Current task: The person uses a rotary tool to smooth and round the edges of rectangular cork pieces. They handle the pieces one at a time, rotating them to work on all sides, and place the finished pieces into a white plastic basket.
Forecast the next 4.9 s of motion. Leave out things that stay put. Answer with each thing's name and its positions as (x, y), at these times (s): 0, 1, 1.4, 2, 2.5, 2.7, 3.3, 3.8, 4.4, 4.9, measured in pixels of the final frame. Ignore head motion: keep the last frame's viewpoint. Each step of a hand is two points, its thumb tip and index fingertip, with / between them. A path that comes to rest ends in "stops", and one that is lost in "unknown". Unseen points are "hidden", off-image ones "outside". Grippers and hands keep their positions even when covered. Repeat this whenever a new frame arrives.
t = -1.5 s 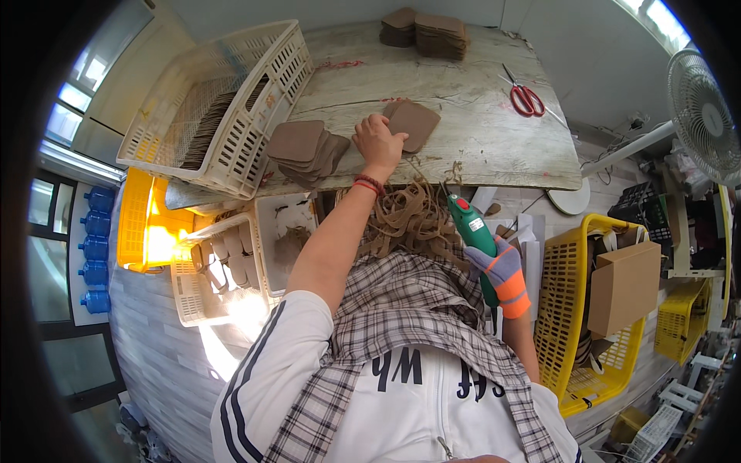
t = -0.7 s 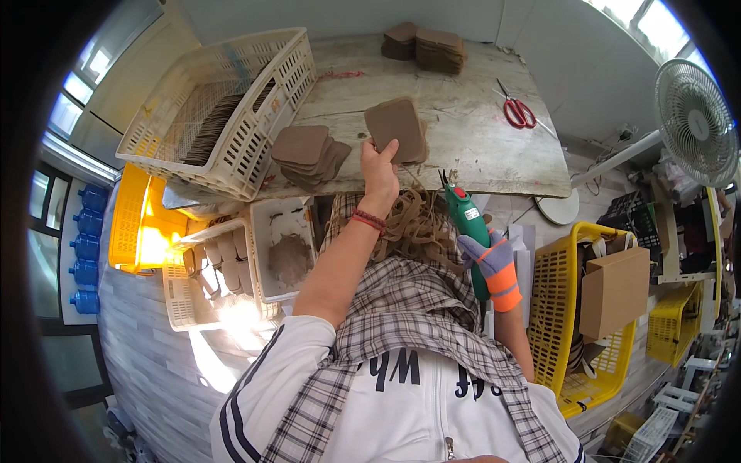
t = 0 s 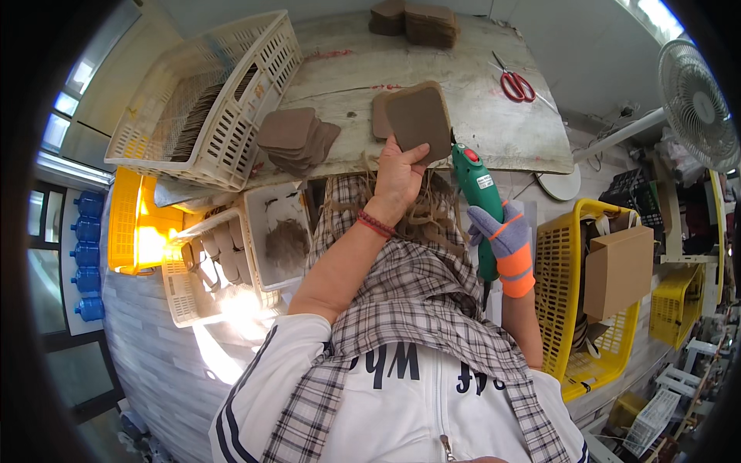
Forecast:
green electric cutting tool: (482, 193) (493, 209) (483, 217) (477, 221) (464, 227) (460, 228) (463, 216) (470, 216) (470, 204) (475, 193)
brown rectangular cork piece: (418, 123) (416, 164) (416, 187) (395, 187) (390, 196) (394, 204) (305, 133) (288, 127) stops
brown rectangular cork piece: (390, 115) (390, 115) (390, 115) (390, 115) (390, 115) (390, 115) (390, 115) (390, 115) (403, 106) (409, 110)
left hand: (426, 144)/(417, 120) (403, 184)/(411, 149) (398, 201)/(415, 174) (380, 175)/(383, 162) (384, 179)/(388, 170) (395, 191)/(398, 182) (292, 118)/(291, 106) (390, 126)/(364, 115) (401, 116)/(395, 112) (410, 123)/(404, 110)
right hand: (471, 210)/(476, 205) (486, 234)/(493, 222) (477, 240)/(486, 224) (473, 243)/(481, 234) (462, 251)/(471, 239) (456, 252)/(468, 241) (457, 237)/(464, 226) (464, 233)/(471, 229) (463, 219)/(470, 215) (464, 212)/(471, 206)

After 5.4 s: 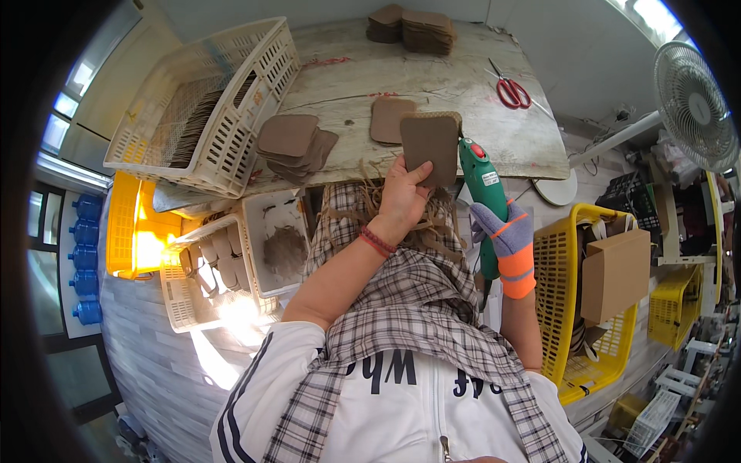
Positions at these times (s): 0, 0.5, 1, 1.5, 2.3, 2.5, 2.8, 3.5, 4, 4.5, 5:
green electric cutting tool: (486, 190) (491, 214) (475, 214) (469, 227) (450, 231) (442, 220) (456, 228) (469, 222) (466, 214) (471, 200) (484, 190)
brown rectangular cork piece: (431, 149) (414, 164) (414, 198) (386, 188) (394, 221) (397, 225) (353, 193) (285, 132) stops
brown rectangular cork piece: (391, 120) (391, 120) (391, 120) (391, 120) (391, 120) (391, 120) (391, 120) (391, 120) (394, 109) (402, 112) (428, 145)
left hand: (429, 163)/(428, 145) (403, 175)/(407, 156) (404, 204)/(412, 186) (377, 174)/(376, 165) (396, 209)/(399, 200) (396, 211)/(401, 199) (345, 176)/(345, 166) (386, 132)/(366, 120) (386, 127)/(377, 126) (402, 129)/(398, 117) (425, 161)/(424, 146)
right hand: (473, 207)/(480, 203) (484, 237)/(491, 223) (466, 238)/(476, 225) (464, 250)/(471, 239) (447, 255)/(458, 239) (439, 245)/(448, 231) (452, 253)/(461, 237) (464, 241)/(470, 234) (458, 233)/(467, 227) (460, 218)/(467, 211) (470, 208)/(478, 204)

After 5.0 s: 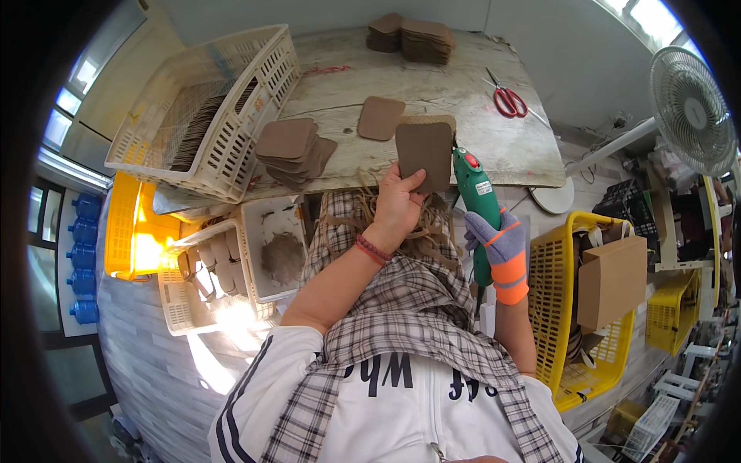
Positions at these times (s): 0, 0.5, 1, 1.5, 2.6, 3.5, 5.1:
green electric cutting tool: (479, 198) (487, 221) (470, 221) (463, 234) (463, 219) (454, 219) (465, 220)
brown rectangular cork piece: (425, 154) (411, 168) (411, 203) (383, 196) (369, 165) (364, 165) (281, 139)
left hand: (422, 169)/(421, 155) (398, 179)/(402, 159) (397, 207)/(407, 189) (374, 182)/(374, 173) (355, 168)/(348, 159) (351, 175)/(340, 160) (382, 129)/(364, 121)
right hand: (466, 216)/(474, 212) (479, 245)/(487, 235) (461, 245)/(471, 232) (457, 257)/(465, 246) (454, 237)/(462, 230) (444, 241)/(453, 229) (458, 236)/(464, 232)

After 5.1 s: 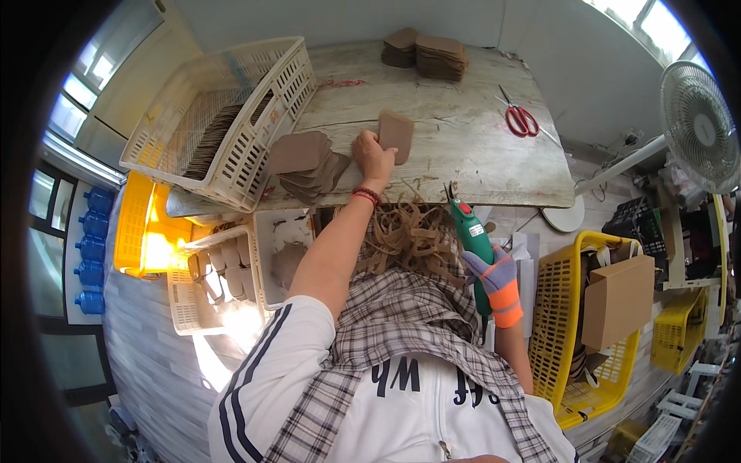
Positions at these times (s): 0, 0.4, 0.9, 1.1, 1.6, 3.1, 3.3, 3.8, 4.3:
green electric cutting tool: (474, 240) (471, 229) (480, 224) (488, 220) (485, 244) (454, 257) (451, 254) (471, 233) (461, 223)
brown rectangular cork piece: (395, 138) (408, 141) (425, 155) (437, 171) (408, 196) (376, 225) (385, 236) (377, 198) (394, 151)
left hand: (395, 146)/(377, 137) (409, 151)/(403, 141) (429, 167)/(423, 155) (439, 182)/(434, 167) (401, 207)/(403, 183) (376, 216)/(380, 204) (385, 228)/(393, 208) (374, 191)/(371, 173) (399, 164)/(393, 153)
right hand: (466, 256)/(473, 252) (461, 247)/(469, 241) (466, 241)/(475, 238) (474, 237)/(482, 233) (476, 270)/(486, 258) (451, 283)/(462, 265) (449, 281)/(458, 263) (461, 254)/(468, 241) (450, 241)/(461, 236)

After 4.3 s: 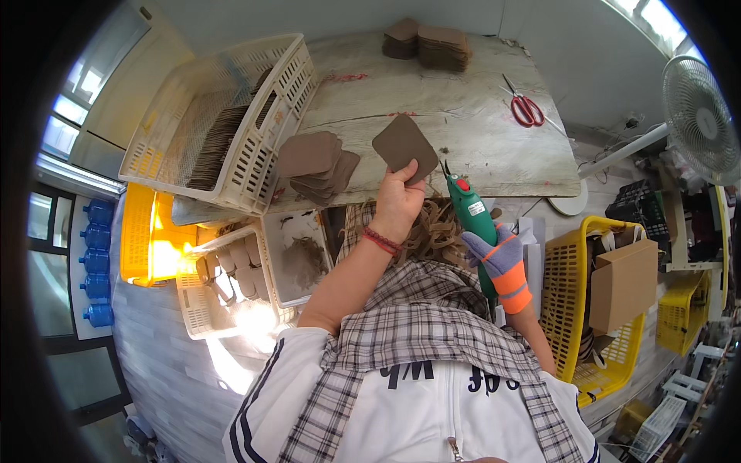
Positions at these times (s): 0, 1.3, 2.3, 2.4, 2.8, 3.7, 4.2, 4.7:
green electric cutting tool: (474, 216) (491, 205) (479, 217) (473, 211) (443, 170) (412, 161) (408, 163) (446, 169)
brown rectangular cork piece: (405, 148) (299, 152) hidden hidden hidden hidden hidden hidden
thick stack of brown cork pieces: (318, 169) (318, 169) (348, 148) (354, 144) (363, 151) (348, 165) (348, 167) (315, 149)
left hand: (409, 160)/(402, 148) (299, 149)/(297, 141) (345, 169)/(337, 127) (355, 169)/(346, 125) (368, 171)/(356, 125) (356, 191)/(340, 135) (357, 190)/(343, 136) (327, 171)/(317, 113)
right hand: (464, 235)/(474, 229) (485, 221)/(495, 217) (472, 231)/(480, 225) (465, 225)/(474, 219) (435, 181)/(449, 183) (401, 176)/(421, 171) (401, 179)/(420, 171) (441, 188)/(454, 185)

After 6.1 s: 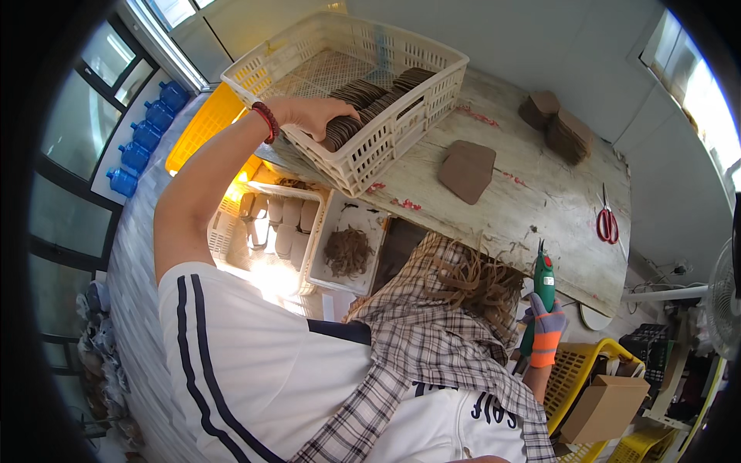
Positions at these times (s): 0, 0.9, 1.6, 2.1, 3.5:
green electric cutting tool: (543, 287) (543, 293) (539, 303) (535, 299) (545, 290)
small stack of brown cork pieces: (467, 171) (467, 171) (467, 170) (476, 174) (364, 104)
left hand: (328, 147)/(357, 122) (377, 97)/(374, 90) (455, 177)/(469, 140) (460, 172)/(471, 154) (356, 91)/(371, 84)
right hand: (534, 296)/(539, 298) (533, 301)/(538, 304) (527, 310)/(532, 314) (522, 307)/(529, 308) (534, 297)/(540, 300)

